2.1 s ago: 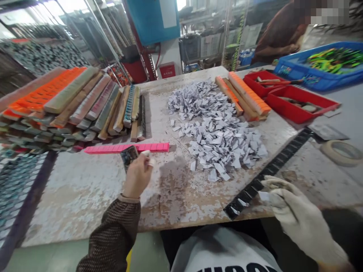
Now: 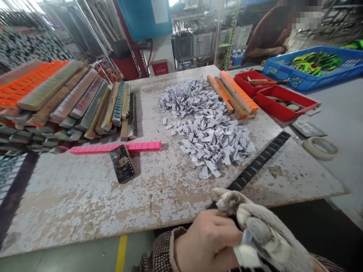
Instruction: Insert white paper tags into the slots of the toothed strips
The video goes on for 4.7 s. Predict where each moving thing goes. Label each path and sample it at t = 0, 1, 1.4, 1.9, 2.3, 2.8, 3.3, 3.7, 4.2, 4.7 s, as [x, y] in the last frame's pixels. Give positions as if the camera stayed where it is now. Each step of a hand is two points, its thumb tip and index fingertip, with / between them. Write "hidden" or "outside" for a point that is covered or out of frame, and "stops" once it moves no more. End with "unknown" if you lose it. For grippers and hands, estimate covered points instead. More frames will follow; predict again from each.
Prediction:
black toothed strip: [241, 181] [249, 171] [249, 170] [244, 175] [240, 181] [240, 181] [248, 172] [247, 172] [247, 172] [235, 187]
white paper tag: hidden [211, 170] [202, 166] hidden hidden hidden hidden hidden hidden hidden
white paper tag: hidden hidden hidden hidden hidden hidden [207, 166] [199, 166] [213, 182] [223, 199]
left hand: [253, 249]/[226, 252] [209, 171]/[207, 165] [201, 171]/[203, 168] [234, 207]/[223, 208] [260, 257]/[234, 258] [248, 227]/[231, 235] [205, 165]/[206, 165] [199, 172]/[202, 170] [213, 185]/[212, 185] [222, 203]/[221, 200]
right hand: [243, 216]/[234, 214] [235, 191]/[231, 190] [232, 189]/[230, 191] [233, 197]/[231, 201] [246, 203]/[234, 208] [242, 206]/[231, 194] [243, 183]/[241, 184] [241, 180]/[243, 185] [236, 182]/[236, 185] [231, 198]/[231, 200]

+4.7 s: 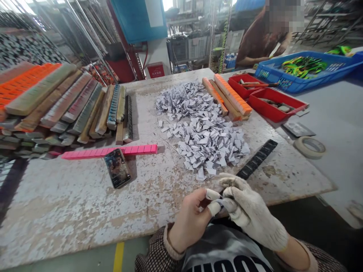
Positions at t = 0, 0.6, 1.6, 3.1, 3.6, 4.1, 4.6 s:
black toothed strip: [231, 189] [228, 192] [230, 189] [231, 190] [224, 196] [226, 194] [232, 189]
left hand: [219, 205]/[218, 202] [255, 245]/[222, 246] [219, 218]/[213, 206] [232, 206]/[224, 198] [267, 246]/[230, 245] [241, 219]/[229, 227] [197, 176]/[198, 173]
right hand: [228, 200]/[228, 202] [248, 223]/[239, 208] [232, 189]/[230, 189] [242, 195]/[238, 184] [254, 217]/[245, 208] [244, 201]/[236, 198] [237, 183]/[236, 185]

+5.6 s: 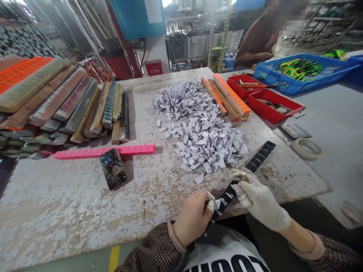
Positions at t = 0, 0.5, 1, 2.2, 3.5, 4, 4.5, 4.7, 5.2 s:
black toothed strip: [228, 195] [226, 197] [226, 198] [226, 198] [219, 208] [219, 206] [221, 199] stops
left hand: [208, 205]/[213, 207] [210, 206]/[215, 206] [211, 208]/[216, 207] [212, 207]/[216, 208] [222, 207]/[205, 218] [236, 217]/[216, 231] [224, 203]/[215, 207] [198, 181]/[196, 177] [200, 182]/[201, 181]
right hand: [237, 185]/[238, 192] [236, 185]/[235, 187] [236, 186]/[235, 188] [237, 185]/[233, 186] [232, 192]/[218, 183] [249, 215]/[240, 201] [247, 194]/[242, 195] [239, 183]/[238, 184] [232, 180]/[230, 183]

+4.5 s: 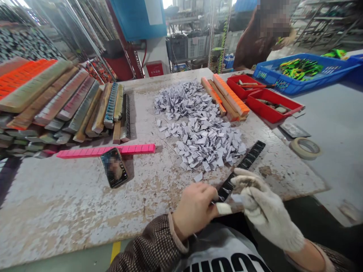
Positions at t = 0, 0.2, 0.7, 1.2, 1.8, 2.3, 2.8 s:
black toothed strip: [219, 196] [220, 197] [219, 198] [208, 213] [206, 216] [206, 216] [206, 213]
white paper tag: [199, 178] [199, 181] [202, 180] [212, 184] [217, 192] hidden hidden
left hand: [221, 201]/[213, 204] [197, 180]/[195, 176] [199, 181]/[200, 180] [202, 189]/[203, 191] [221, 196]/[208, 200] [241, 218]/[215, 224] [231, 213]/[220, 211]
right hand: [244, 191]/[239, 193] [237, 181]/[235, 183] [230, 179]/[228, 181] [223, 191]/[227, 193] [227, 189]/[229, 195] [247, 208]/[234, 197] [241, 192]/[236, 196]

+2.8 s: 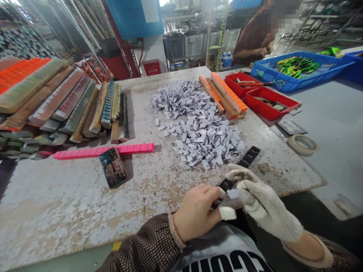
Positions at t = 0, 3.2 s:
left hand: [231, 211]/[220, 209] [210, 186]/[205, 180]

